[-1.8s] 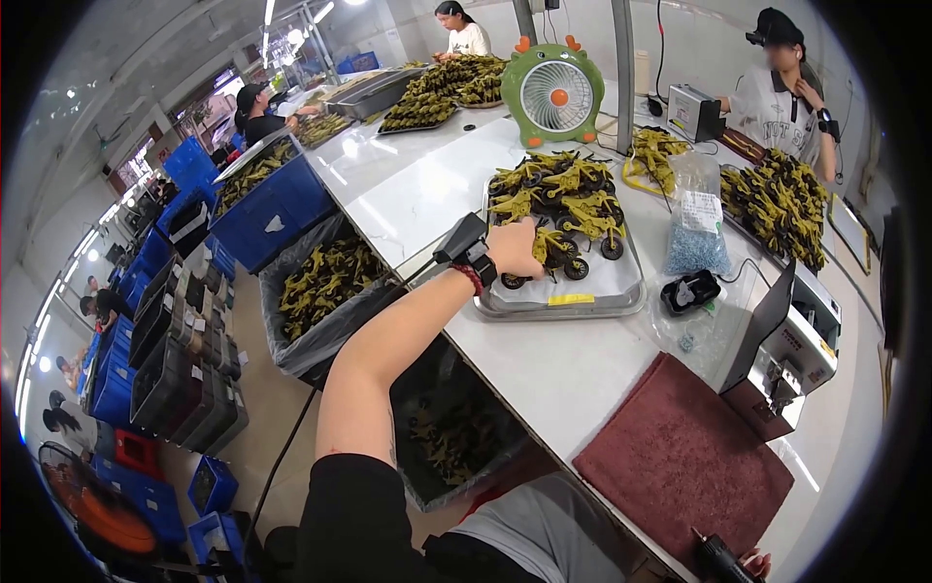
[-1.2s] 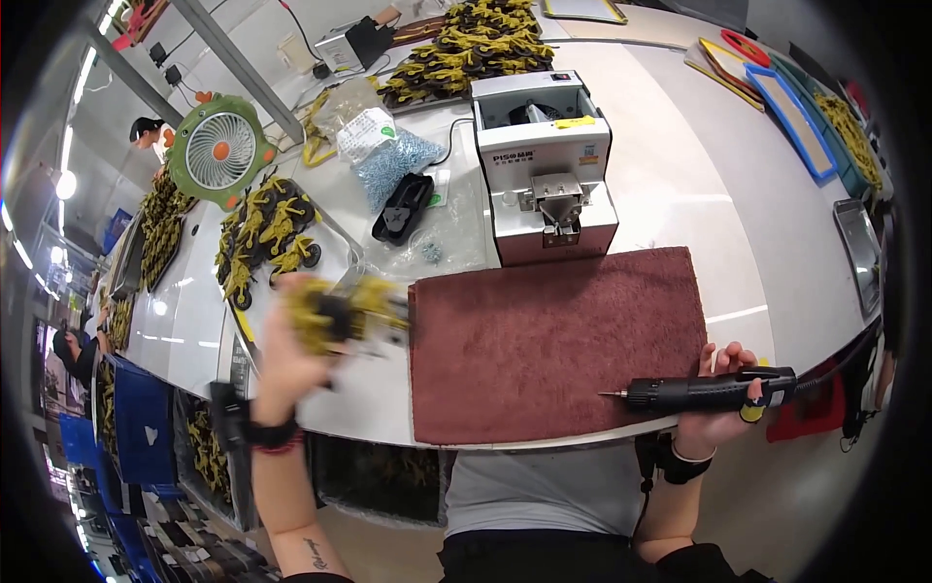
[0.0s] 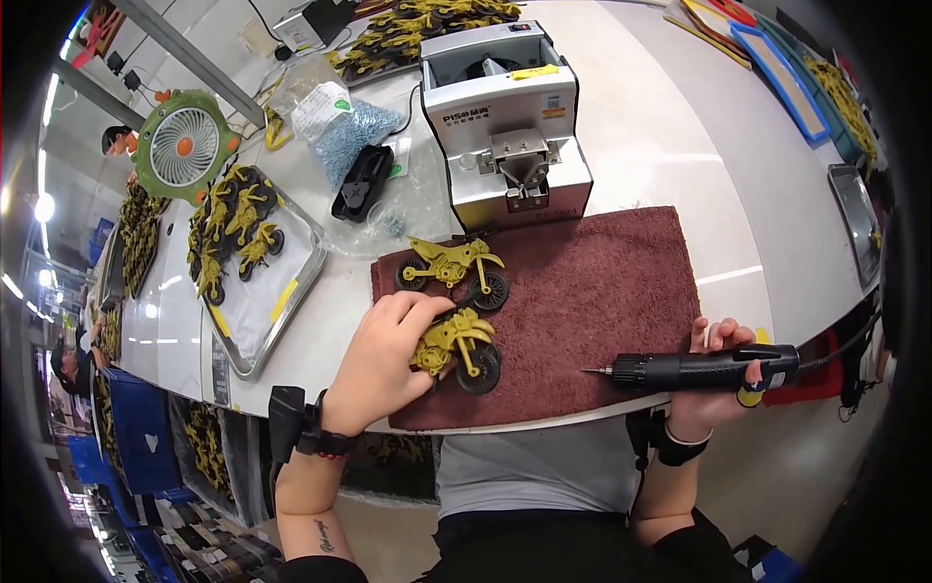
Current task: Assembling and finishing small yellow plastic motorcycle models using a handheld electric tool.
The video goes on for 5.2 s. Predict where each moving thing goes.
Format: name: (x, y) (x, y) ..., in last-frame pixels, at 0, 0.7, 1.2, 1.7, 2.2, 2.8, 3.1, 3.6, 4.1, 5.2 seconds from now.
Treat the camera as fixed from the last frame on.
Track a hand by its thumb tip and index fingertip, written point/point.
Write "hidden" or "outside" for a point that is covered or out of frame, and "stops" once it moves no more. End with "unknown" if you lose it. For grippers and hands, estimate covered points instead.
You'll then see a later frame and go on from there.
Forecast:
yellow toy motorcycle: (451, 268) (446, 275) (432, 278) stops
yellow toy motorcycle: (444, 354) (438, 345) (436, 352) (444, 353) (440, 338) (440, 338) (444, 339) (451, 341) (453, 332) (440, 332)
yellow toy motorcycle: (447, 341) (436, 334) (433, 341) (441, 343) (379, 369) (547, 319) (576, 251) (573, 258) stops
left hand: (422, 356)/(445, 304) (439, 358)/(429, 301) (437, 363)/(420, 306) (445, 366)/(432, 311) (419, 384)/(377, 313) (517, 349)/(547, 258) (554, 301)/(574, 212) (437, 372)/(441, 337) (460, 349)/(468, 304) (256, 274)/(241, 268)

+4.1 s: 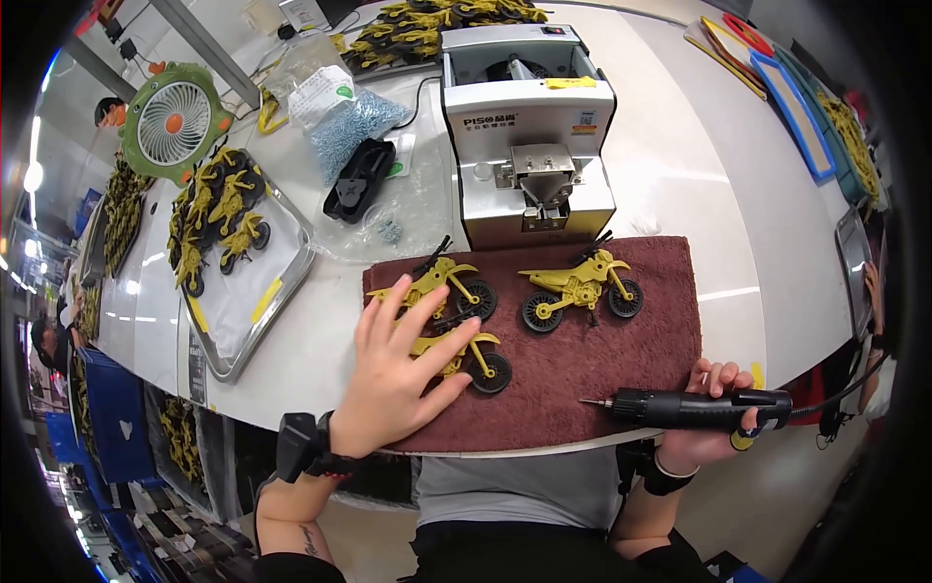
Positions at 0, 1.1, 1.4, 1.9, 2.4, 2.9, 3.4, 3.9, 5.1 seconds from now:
yellow toy motorcycle: (242, 240) (241, 250) (293, 332) (459, 408) (447, 412) stops
yellow toy motorcycle: hidden hidden (233, 208) (233, 208) (216, 210) (223, 213) (205, 226) (599, 344) (590, 347)
left hand: (453, 370)/(466, 325) (237, 268)/(222, 260) (279, 364)/(271, 328) (437, 441)/(446, 412) (224, 231)/(192, 205) (233, 234)/(211, 224) (226, 248)/(215, 230) (575, 375)/(572, 318) (275, 215)/(270, 193)

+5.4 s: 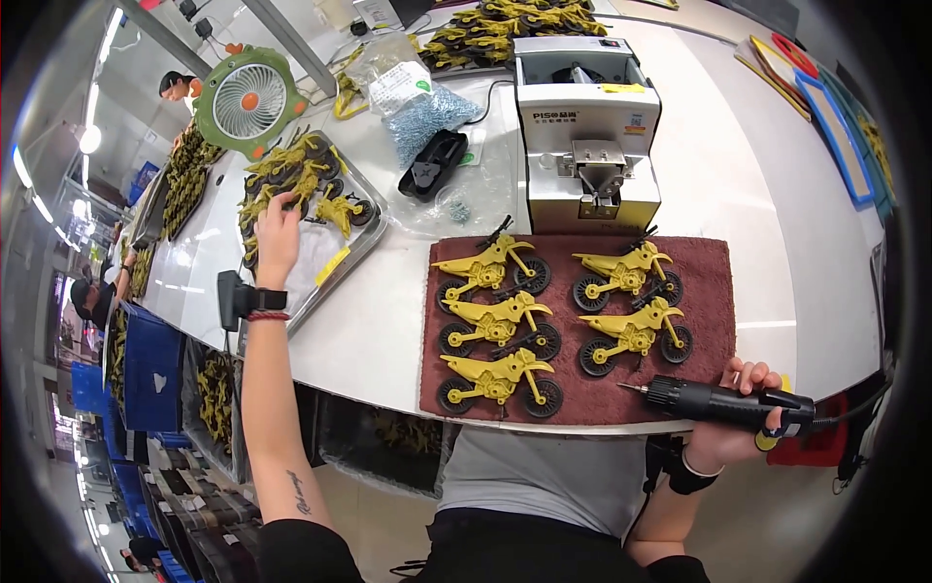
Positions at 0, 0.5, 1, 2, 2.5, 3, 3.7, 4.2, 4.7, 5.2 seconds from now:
black electric screwdriver: (725, 405) (727, 401) (761, 488) (793, 480) (738, 93) (657, 97) (493, 144) (485, 149) (675, 76) (467, 179)
yellow toy motorcycle: (335, 211) (287, 225) (650, 378) (636, 389) stops
left hand: (312, 213)/(303, 192) (301, 228)/(297, 217) (609, 413)/(649, 373) (419, 323)/(422, 294) (490, 284)/(483, 244) (493, 288)/(480, 257) stops
right hand: (775, 416)/(769, 377) (770, 417)/(765, 376) (786, 527)/(799, 501) unknown

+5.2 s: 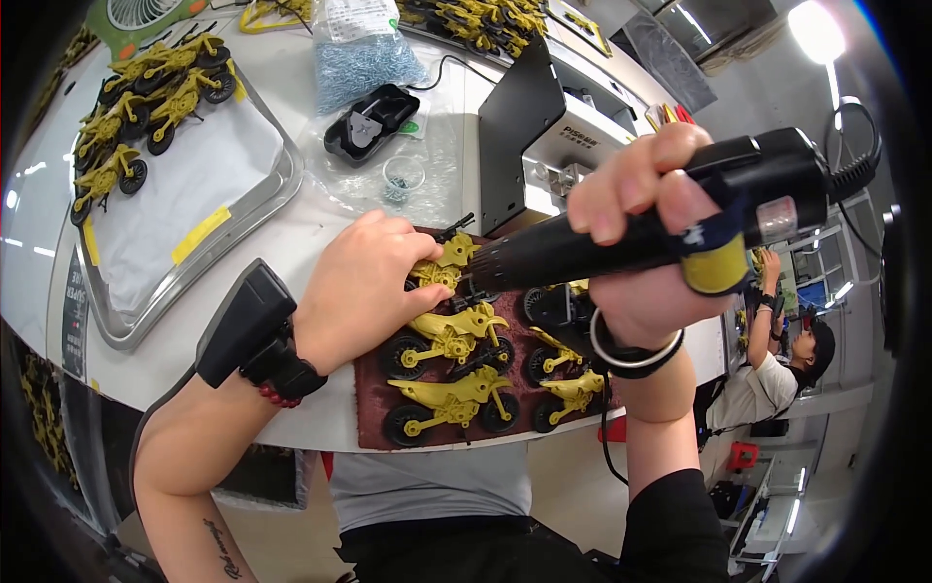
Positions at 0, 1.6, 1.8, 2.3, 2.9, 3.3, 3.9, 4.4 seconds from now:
black electric screwdriver: (651, 219) (714, 188) (712, 238) (646, 237) (719, 242) (716, 185) (615, 235) (703, 195)
yellow toy motorcycle: (444, 265) (448, 265) (449, 265) (448, 265) (445, 264) (460, 250) (423, 266) (435, 268)
left hand: (440, 291)/(430, 255) (439, 291)/(431, 258) (439, 291)/(429, 256) (440, 292)/(430, 258) (442, 290)/(433, 258) (495, 335)/(487, 271) (530, 373)/(482, 340) (528, 368)/(503, 277)
right hand: (684, 189)/(673, 151) (767, 161)/(749, 145) (774, 212)/(759, 186) (650, 216)/(661, 191) (797, 247)/(787, 202) (756, 155)/(737, 130) (640, 219)/(614, 159) (809, 183)/(790, 136)

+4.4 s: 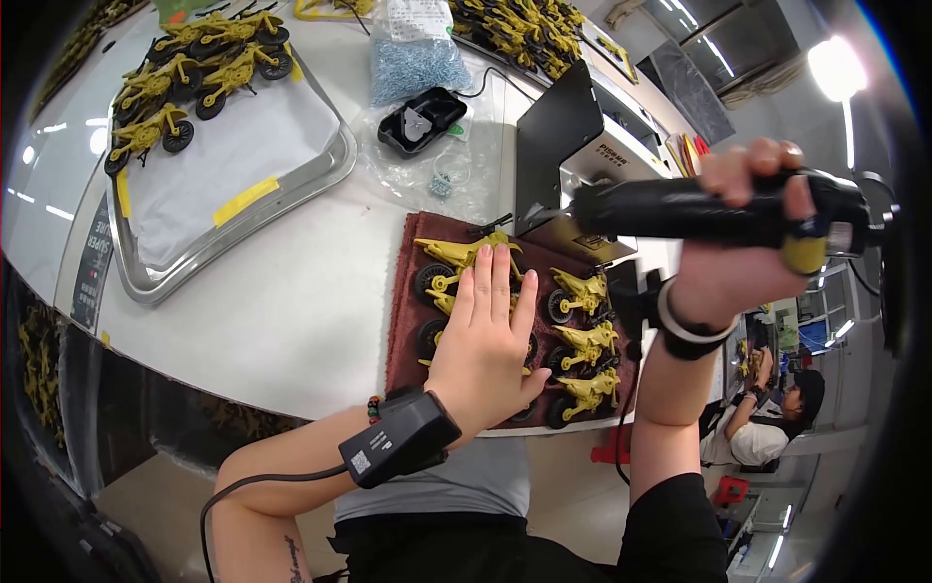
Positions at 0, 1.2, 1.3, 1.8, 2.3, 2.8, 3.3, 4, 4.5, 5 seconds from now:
black electric screwdriver: (718, 210) (783, 215) (784, 191) (748, 206) (729, 216) (622, 229) (662, 260) (737, 214) (712, 216) (601, 162)
left hand: (547, 366)/(532, 277) (544, 369)/(532, 278) (541, 367)/(530, 278) (542, 367)/(529, 276) (545, 367)/(532, 277) (548, 370)/(505, 344) (535, 368)/(523, 292) (543, 367)/(530, 277) (543, 366)/(529, 282) (541, 369)/(519, 298)
right hand: (805, 203)/(792, 165) (827, 199)/(817, 192) (825, 184)/(816, 173) (797, 183)/(788, 177) (776, 188)/(761, 177) (610, 220)/(607, 177) (684, 253)/(685, 214) (776, 189)/(763, 172) (769, 185)/(751, 162) (594, 118)/(586, 114)

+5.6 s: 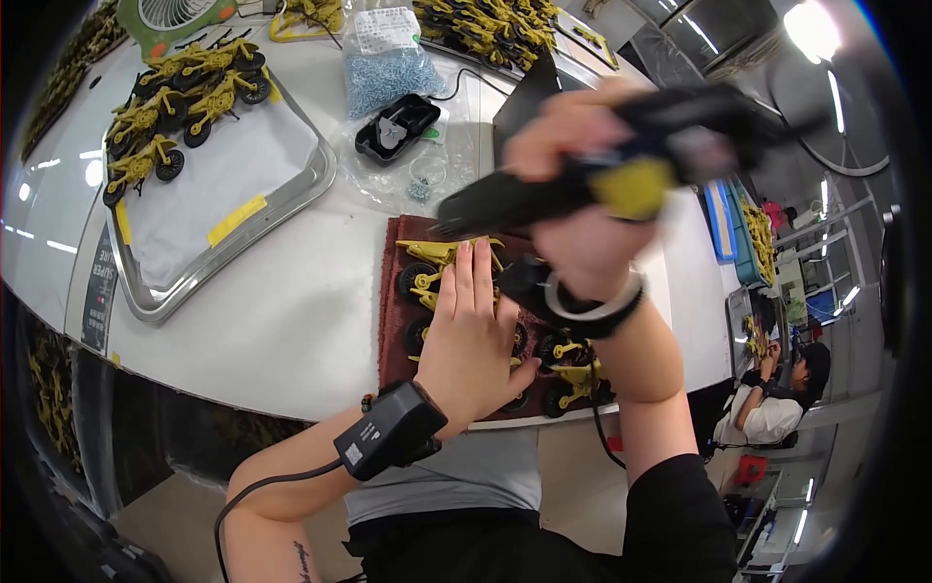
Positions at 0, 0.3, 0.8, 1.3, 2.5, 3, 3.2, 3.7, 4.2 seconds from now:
black electric screwdriver: (604, 165) (731, 183) (689, 284) (635, 321) (681, 271) (640, 261) (709, 267) (709, 201) (666, 329)
left hand: (528, 357)/(508, 275) (539, 363)/(517, 280) (453, 337)/(466, 305) stops
right hand: (644, 143)/(608, 95) (781, 161)/(759, 138) (740, 278)/(727, 248) (624, 357)/(637, 289) (719, 261)/(714, 221) (605, 259)/(617, 227) (756, 274)/(746, 227) (753, 178)/(733, 160) (698, 346)/(702, 305)

